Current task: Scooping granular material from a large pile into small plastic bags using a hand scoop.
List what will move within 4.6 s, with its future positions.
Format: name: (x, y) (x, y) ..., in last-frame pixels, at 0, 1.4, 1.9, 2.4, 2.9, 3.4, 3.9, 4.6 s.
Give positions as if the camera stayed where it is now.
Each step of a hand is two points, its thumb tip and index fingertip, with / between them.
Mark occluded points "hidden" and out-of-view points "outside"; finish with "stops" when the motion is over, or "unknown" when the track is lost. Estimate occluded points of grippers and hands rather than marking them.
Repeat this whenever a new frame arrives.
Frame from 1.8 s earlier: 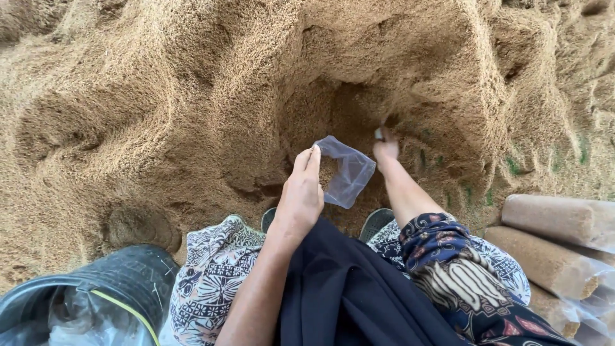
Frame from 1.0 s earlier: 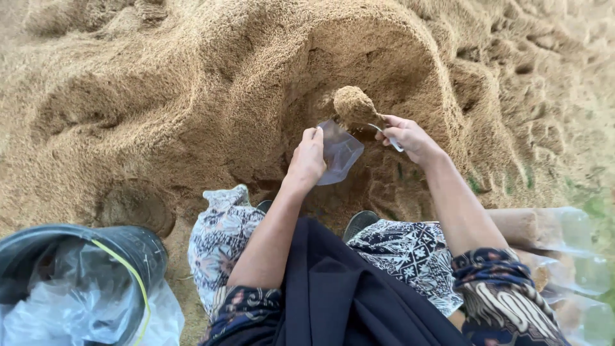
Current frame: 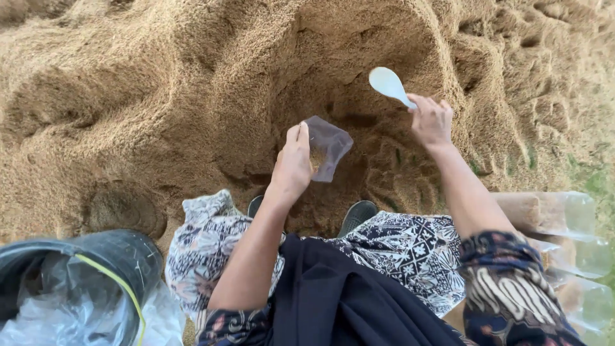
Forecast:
small clear plastic bag: (325, 149) (329, 150) (325, 167) (325, 156) (332, 149) (330, 149) (330, 156) (324, 163)
white plastic scoop: (389, 86) (344, 101) (342, 146) (395, 86) (370, 139) (336, 134) (357, 109) (350, 124)
right hand: (412, 107)/(407, 96) (369, 121)/(360, 106) (374, 160)/(361, 147) (419, 116)/(416, 111) (368, 159)/(370, 151) (344, 141)/(339, 134) (389, 132)/(377, 117) (390, 137)/(384, 133)

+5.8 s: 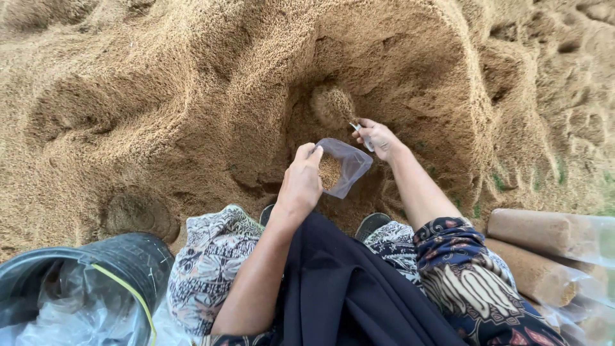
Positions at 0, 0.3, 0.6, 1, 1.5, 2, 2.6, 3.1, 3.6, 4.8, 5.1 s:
small clear plastic bag: (341, 168) (336, 174) (338, 175) (335, 176) (338, 174) (340, 168) (335, 172) (331, 174) (334, 167) (350, 186) (350, 187)
white plastic scoop: (344, 112) (359, 112) (354, 152) (344, 154) (390, 125) (343, 134) (365, 125) (347, 150) (334, 126) (350, 200) (345, 194)
left hand: (312, 175)/(320, 148) (309, 176)/(313, 141) (313, 172)/(316, 135) (310, 179)/(313, 141) (311, 185)/(318, 154) (314, 177)/(320, 148) (311, 172)/(315, 145) (311, 165)/(314, 143) (315, 160)/(318, 145) (343, 192)/(329, 187) (338, 189)/(330, 190)
right hand: (359, 131)/(356, 121) (391, 133)/(380, 119) (400, 170)/(383, 157) (389, 159)/(373, 155) (407, 137)/(401, 131) (344, 138)/(343, 132) (399, 148)/(391, 131) (390, 164)/(379, 159) (353, 158)/(356, 147) (366, 192)/(364, 197) (353, 180)/(357, 184)

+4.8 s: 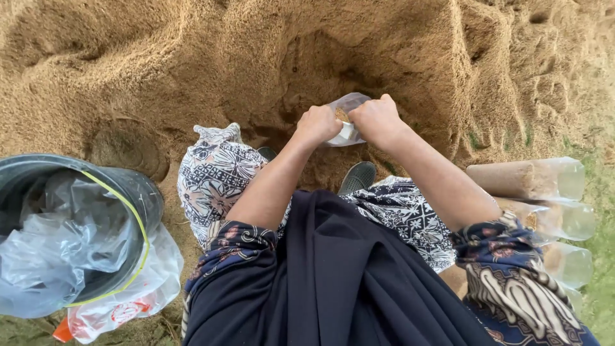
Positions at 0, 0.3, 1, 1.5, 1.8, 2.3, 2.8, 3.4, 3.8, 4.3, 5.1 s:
small clear plastic bag: (346, 119) (347, 121) (355, 121) (351, 130) (354, 124) (360, 125) (356, 131) (361, 130) (361, 123) (368, 131) (367, 131)
white plastic scoop: (346, 131) (340, 137) (346, 125) (350, 114) (353, 118) (359, 124) (365, 131) (398, 105) (380, 81) (381, 97) hidden
left hand: (340, 123)/(326, 123) (335, 121)/(328, 126) (331, 123)/(327, 129) (347, 120)/(341, 105) (339, 111)/(337, 111) (338, 112)/(336, 112) (336, 110)/(344, 102) (343, 122)/(347, 114) (340, 125)/(345, 117) (341, 132)/(340, 124) (340, 129)/(352, 132)
right hand: (362, 123)/(360, 127) (349, 124)/(352, 128) (336, 123)/(336, 128) (362, 123)/(361, 120) (348, 130)/(344, 129) (341, 127)/(342, 132) (387, 138)/(382, 138) (387, 135)/(393, 137) (391, 112)/(393, 109) (401, 114)/(403, 112) (342, 138)/(342, 138)

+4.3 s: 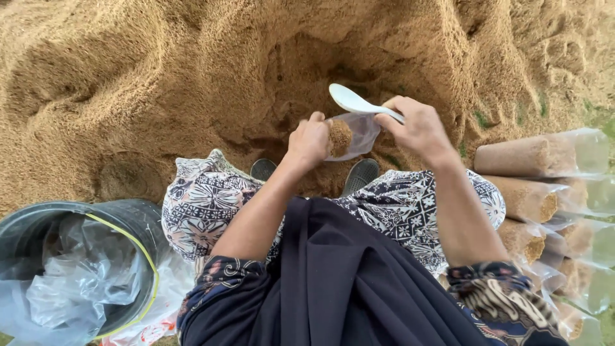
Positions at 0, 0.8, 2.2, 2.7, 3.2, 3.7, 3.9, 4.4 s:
small clear plastic bag: (350, 136) (351, 135) (343, 142) (342, 142) (351, 140) (345, 143) (352, 151) (344, 143)
white plastic scoop: (356, 102) hidden (367, 118) (339, 107) (374, 159) (339, 151) (364, 134) (362, 113)
left hand: (324, 139)/(323, 128) (323, 136)/(336, 137) (323, 127)/(329, 119) (318, 141)/(315, 124) (343, 159)/(337, 133) (327, 141)/(337, 134) (327, 138)/(335, 129) (317, 146)/(326, 124)
right hand: (379, 119)/(382, 115) (330, 140)/(330, 139) (363, 149)/(368, 147) (359, 126)/(359, 124) (398, 154)/(395, 155) (350, 149)/(352, 152) (385, 133)/(377, 131) (379, 120)/(376, 116)

